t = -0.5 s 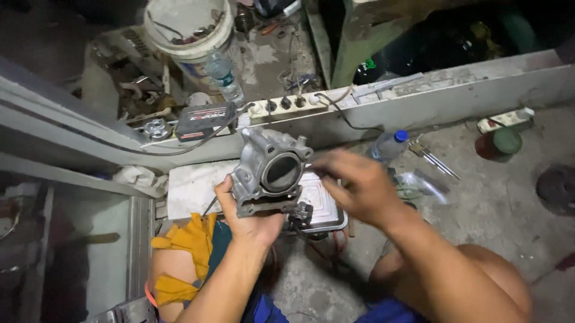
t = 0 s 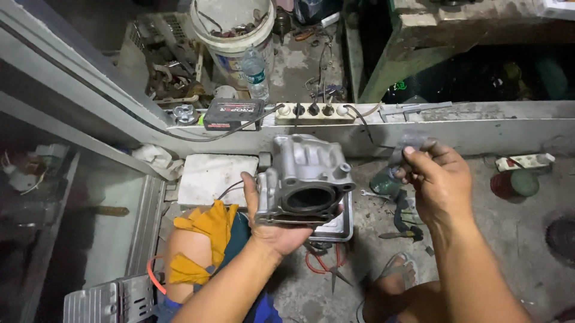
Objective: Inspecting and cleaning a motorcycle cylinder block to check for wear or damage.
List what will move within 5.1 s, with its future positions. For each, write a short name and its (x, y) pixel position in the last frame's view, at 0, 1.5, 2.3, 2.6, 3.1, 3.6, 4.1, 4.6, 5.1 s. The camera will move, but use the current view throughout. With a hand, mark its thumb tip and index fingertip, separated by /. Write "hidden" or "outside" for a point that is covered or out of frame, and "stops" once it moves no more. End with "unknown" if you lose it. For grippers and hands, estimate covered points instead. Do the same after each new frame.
gray metal motorcycle cylinder block: (304, 181) (358, 164) (346, 182) (339, 188) (304, 174) (298, 172) (297, 174) (292, 178) (294, 179)
small dark sandpaper piece: (410, 153) hidden hidden (380, 152) (368, 167) (319, 184) (321, 187) (316, 193) (318, 196)
left hand: (248, 175)/(313, 162) (338, 211)/(298, 159) (310, 190)/(340, 185) (309, 194)/(334, 188) (284, 183)/(303, 178) (283, 181)/(296, 179) (289, 178)/(297, 181) (288, 178)/(287, 182) (287, 185)/(287, 178)
right hand: (406, 150)/(416, 148) (378, 171)/(381, 147) (370, 221)/(379, 141) (390, 155)/(390, 145) (362, 179)/(366, 173) (332, 219)/(316, 192) (337, 228)/(318, 194) (330, 239)/(313, 198) (321, 244)/(312, 193)

